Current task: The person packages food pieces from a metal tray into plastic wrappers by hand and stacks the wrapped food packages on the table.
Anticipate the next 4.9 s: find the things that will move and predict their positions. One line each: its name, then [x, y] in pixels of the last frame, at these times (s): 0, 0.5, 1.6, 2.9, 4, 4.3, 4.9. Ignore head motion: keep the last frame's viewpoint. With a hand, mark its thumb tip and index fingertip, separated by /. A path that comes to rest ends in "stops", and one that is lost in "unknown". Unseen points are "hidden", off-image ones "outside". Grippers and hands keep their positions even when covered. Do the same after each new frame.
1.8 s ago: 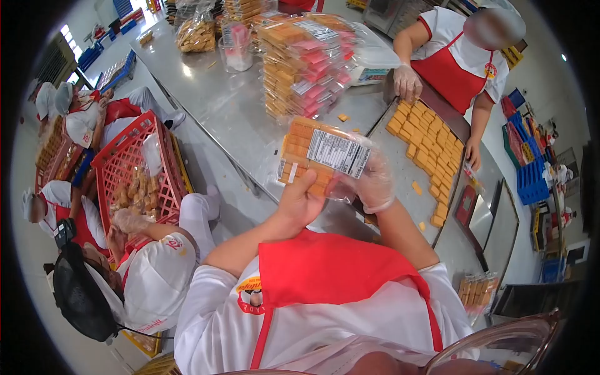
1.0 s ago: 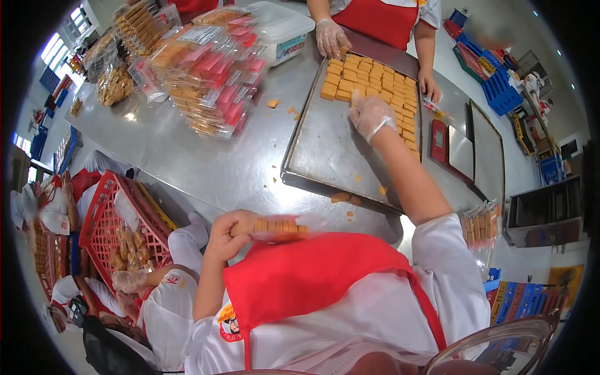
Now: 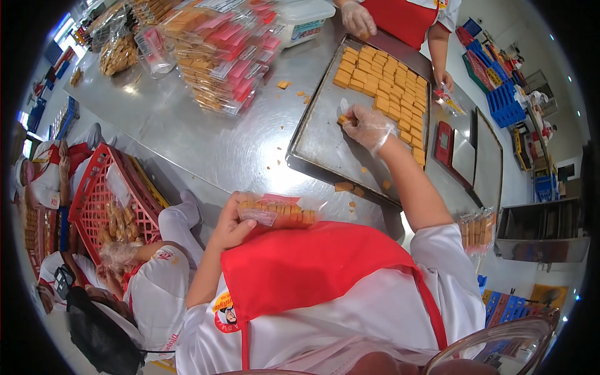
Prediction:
clear labeled package of biscuits: [277, 212] [283, 207] [299, 196] [291, 176] [293, 170] [301, 184] [299, 188]
left hand: [254, 221]/[252, 202] [272, 222]/[266, 199] [284, 204]/[286, 185] [283, 188]/[276, 170] [277, 182]/[274, 165] [278, 193]/[283, 175] [283, 189]/[279, 173]
right hand: [347, 125]/[352, 117] [349, 131]/[352, 119] [353, 135]/[352, 131] [400, 141]/[400, 142] [395, 122]/[399, 124] [359, 119]/[364, 121] [396, 138]/[401, 141]

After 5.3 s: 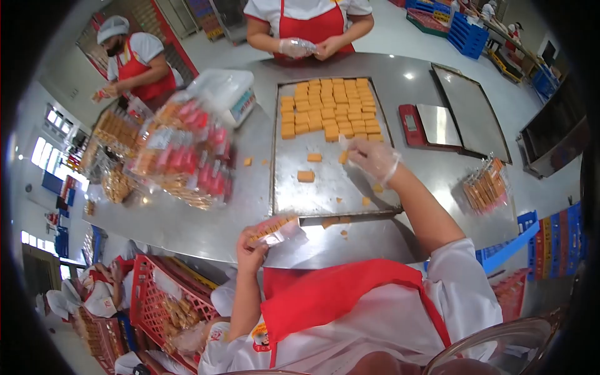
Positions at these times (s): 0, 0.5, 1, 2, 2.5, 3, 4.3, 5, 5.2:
clear labeled package of biscuits: [277, 230] [290, 243] [299, 263] [304, 249] [300, 261] [302, 246] [300, 241] [295, 245] [306, 246]
small orange biscuit piece: [344, 157] hidden hidden hidden [325, 257] [326, 215] hidden hidden hidden
left hand: [266, 245]/[258, 234] [278, 252]/[272, 240] [299, 275]/[292, 261] [309, 262]/[303, 248] [288, 266]/[283, 257] [289, 258]/[287, 239] [292, 253]/[288, 238] [297, 258]/[292, 238] [305, 252]/[296, 215]
right hand: [353, 153]/[354, 154] [316, 244]/[290, 239] [334, 257]/[327, 255] [333, 246]/[315, 249] [341, 252]/[327, 244] [339, 213]/[336, 206] [317, 227]/[305, 225] [320, 232]/[303, 230] [331, 237]/[314, 232]

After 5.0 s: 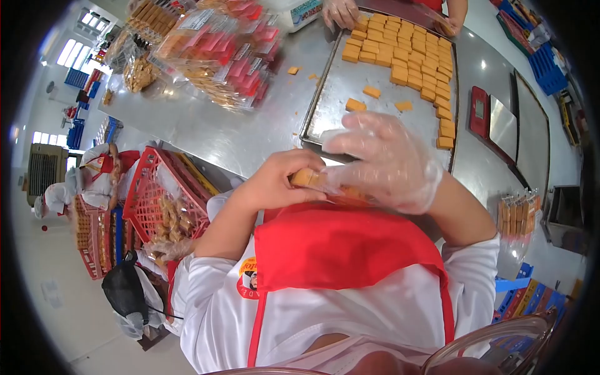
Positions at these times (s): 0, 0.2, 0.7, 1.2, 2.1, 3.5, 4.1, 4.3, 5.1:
clear labeled package of biscuits: [323, 183] [333, 187] [331, 167] [337, 164] [322, 162] [326, 143] [326, 141] [323, 129] [503, 113]
left hand: [318, 198]/[322, 172] [329, 194]/[335, 146] [320, 161]/[307, 129] [329, 161]/[311, 116] [320, 159]/[290, 107] [323, 157]/[279, 100] [275, 131]/[326, 127] [304, 157]/[313, 126] [269, 131]/[260, 111]
right hand: [363, 179]/[346, 169] [366, 188]/[349, 175] [362, 176]/[363, 161] [360, 170]/[354, 152] [354, 179]/[345, 150] [360, 160]/[345, 136] [353, 192]/[347, 179] [370, 166]/[368, 138] [515, 133]/[506, 126]

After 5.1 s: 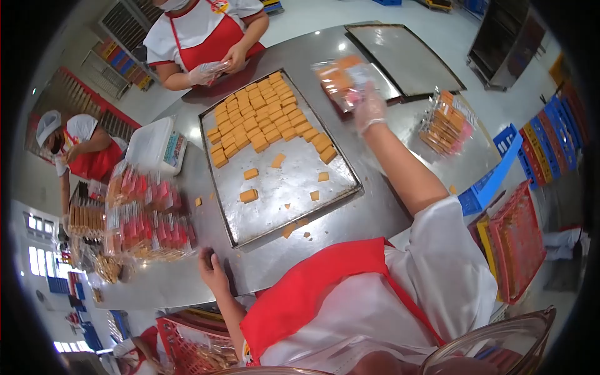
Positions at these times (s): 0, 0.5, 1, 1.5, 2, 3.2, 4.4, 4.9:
clear labeled package of biscuits: [345, 82] [371, 89] [368, 87] [345, 98] [227, 285] [174, 336] stops
left hand: [213, 256]/[198, 248] [222, 257]/[216, 250] [221, 258]/[216, 252] [218, 265]/[212, 259] [257, 286]/[226, 254] [181, 274]/[168, 263] [160, 270]/[149, 263] [149, 271]/[132, 262]
right hand: [366, 84]/[357, 86] [387, 120]/[383, 127] [387, 100]/[378, 111] [357, 88]/[356, 94] [254, 281]/[262, 280] [331, 133]/[333, 131] [337, 128]/[335, 126] [335, 129]/[337, 129]

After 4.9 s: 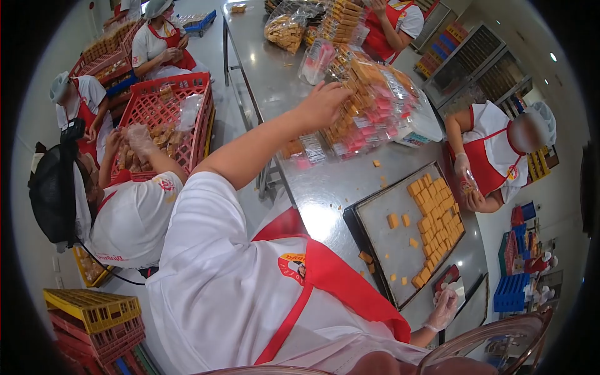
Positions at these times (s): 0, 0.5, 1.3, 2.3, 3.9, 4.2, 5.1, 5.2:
clear labeled package of biscuits: [305, 150] [305, 150] [316, 141] [309, 140] stops
left hand: [336, 110]/[351, 94] [366, 67]/[354, 56] [299, 143]/[299, 119] [402, 84]/[404, 68] [414, 88]/[412, 81] [419, 83]/[428, 74] [339, 199]/[344, 199] [338, 199]/[343, 199]
right hand: [448, 292]/[445, 292] [446, 295]/[444, 295] [443, 301]/[440, 301] [438, 298]/[438, 295] [434, 299]/[435, 299] [433, 298]/[436, 297] [422, 287]/[425, 287] [425, 284]/[428, 284]

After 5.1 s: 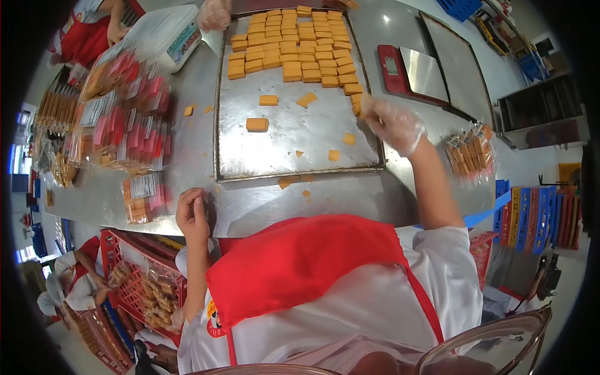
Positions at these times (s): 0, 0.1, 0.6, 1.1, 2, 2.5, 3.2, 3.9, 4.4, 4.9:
row of orange biscuit pieces: [359, 105] [357, 104] [334, 114] [267, 122] [278, 87] [408, 118] [397, 122] [397, 122] [407, 119] [312, 135]
empty labeled plastic wrapper: hidden hidden hidden hidden hidden hidden [74, 144] [38, 187] [186, 207] [187, 208]
left hand: [199, 199]/[201, 192] [199, 199]/[201, 193] [199, 198]/[201, 194] [196, 198]/[199, 194] [198, 198]/[199, 193] [135, 205]/[136, 199] [78, 141]/[77, 153] [33, 199]/[37, 205] [209, 211]/[204, 203] [211, 211]/[205, 203]
right hand: [370, 125]/[373, 120] [368, 117]/[372, 113] [331, 125]/[331, 111] [263, 128]/[258, 118] [272, 102]/[273, 75] [406, 129]/[411, 104] [395, 130]/[399, 108] [398, 130]/[399, 110] [402, 135]/[408, 104] [314, 164]/[303, 114]

